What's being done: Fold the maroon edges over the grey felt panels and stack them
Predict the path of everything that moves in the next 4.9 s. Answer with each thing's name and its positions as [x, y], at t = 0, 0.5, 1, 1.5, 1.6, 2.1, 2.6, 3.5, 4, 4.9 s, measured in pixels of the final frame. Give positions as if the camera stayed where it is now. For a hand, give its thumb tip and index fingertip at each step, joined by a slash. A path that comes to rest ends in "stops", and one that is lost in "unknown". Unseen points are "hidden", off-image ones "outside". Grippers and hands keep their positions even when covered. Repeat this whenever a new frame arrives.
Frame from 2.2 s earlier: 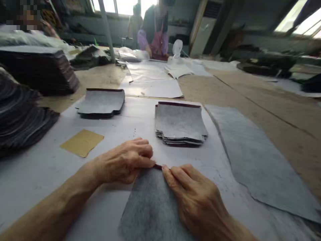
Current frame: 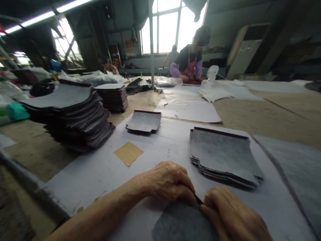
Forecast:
grey felt panel with maroon edge: [188, 226] [182, 208] [190, 211] [173, 207] [165, 193] [210, 155] [262, 156] [223, 154] stops
left hand: [194, 200]/[196, 199] [190, 194]/[194, 195] [182, 177]/[182, 177] [147, 172]/[149, 170] [147, 160]/[148, 165] [211, 132]/[206, 134] [271, 123]/[257, 120] [207, 129]/[203, 130] [216, 146]/[212, 136] outside/[293, 216]

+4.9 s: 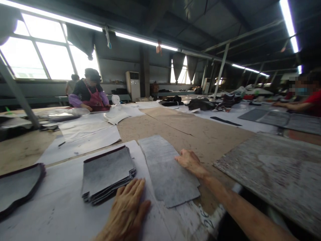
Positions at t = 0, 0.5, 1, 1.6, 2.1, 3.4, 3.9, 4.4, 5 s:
grey felt panel with maroon edge: [175, 182] [179, 180] [183, 179] [185, 174] [184, 177] [182, 173] [183, 180] [185, 191] outside
left hand: [146, 200]/[145, 181] [168, 196]/[161, 179] [169, 199]/[167, 185] [169, 198]/[167, 186] [171, 198]/[169, 187] [167, 196]/[166, 194] [168, 196]/[166, 194] [140, 182]/[150, 186] outside
right hand: [177, 156]/[181, 158] [173, 150]/[176, 154] [177, 145]/[179, 146] [187, 146]/[187, 147] [199, 140]/[200, 141] [173, 179]/[176, 183] unknown

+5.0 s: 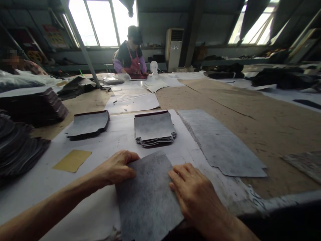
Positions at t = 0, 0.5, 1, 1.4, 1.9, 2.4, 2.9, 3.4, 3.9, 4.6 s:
grey felt panel with maroon edge: [148, 197] [140, 201] [141, 196] [144, 194] [147, 193] [142, 194] [137, 194] [129, 193] [124, 193] [122, 190]
left hand: [134, 174]/[144, 170] [154, 166]/[160, 161] [154, 166]/[164, 164] [157, 170]/[164, 167] [141, 166]/[153, 162] [139, 171]/[149, 168] [141, 172]/[148, 170] [119, 173]/[133, 168] [125, 175]/[133, 172] [108, 176]/[120, 172]
right hand: [174, 185]/[166, 185] [173, 201]/[162, 190] [170, 199]/[161, 194] [179, 181]/[167, 179] [172, 172]/[161, 167] [166, 172]/[154, 168] [162, 159]/[154, 161] [152, 170]/[144, 165] [137, 172]/[134, 171] [134, 175]/[127, 170]

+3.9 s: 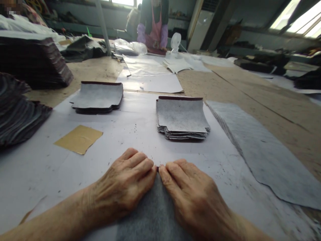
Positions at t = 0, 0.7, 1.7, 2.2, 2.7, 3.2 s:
grey felt panel with maroon edge: [158, 211] [156, 206] [155, 203] [156, 203] [158, 209] [162, 216]
left hand: [153, 178]/[161, 174] [128, 173]/[144, 170] [118, 212]/[136, 189] [118, 212]/[135, 189] [119, 213]/[138, 190] [121, 212]/[140, 192]
right hand: [172, 178]/[160, 172] [165, 181]/[152, 169] [150, 175]/[132, 166] [150, 175]/[128, 167] [152, 173]/[128, 165] [150, 180]/[134, 172]

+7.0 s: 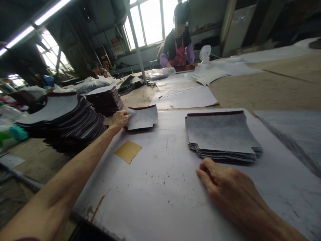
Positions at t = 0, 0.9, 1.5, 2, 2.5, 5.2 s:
grey felt panel with maroon edge: [307, 141] [307, 141] [307, 141] [307, 141] hidden outside
right hand: [200, 169]/[202, 174] [201, 170]/[204, 174] [200, 175]/[200, 173] outside/[292, 238] unknown

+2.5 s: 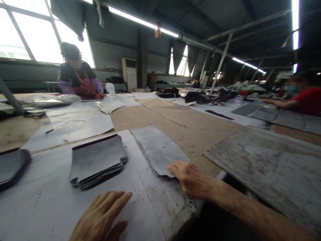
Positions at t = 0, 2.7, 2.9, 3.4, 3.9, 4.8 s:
grey felt panel with maroon edge: [168, 159] outside outside outside outside outside
left hand: [124, 214]/[133, 193] [107, 203]/[117, 193] [110, 200]/[120, 196] [107, 210]/[123, 197] [113, 215]/[124, 203] [84, 220]/[102, 207]
right hand: [180, 180]/[170, 176] outside [141, 205]/[130, 198] [141, 209]/[127, 196] [139, 197]/[132, 197] [130, 213]/[120, 206]

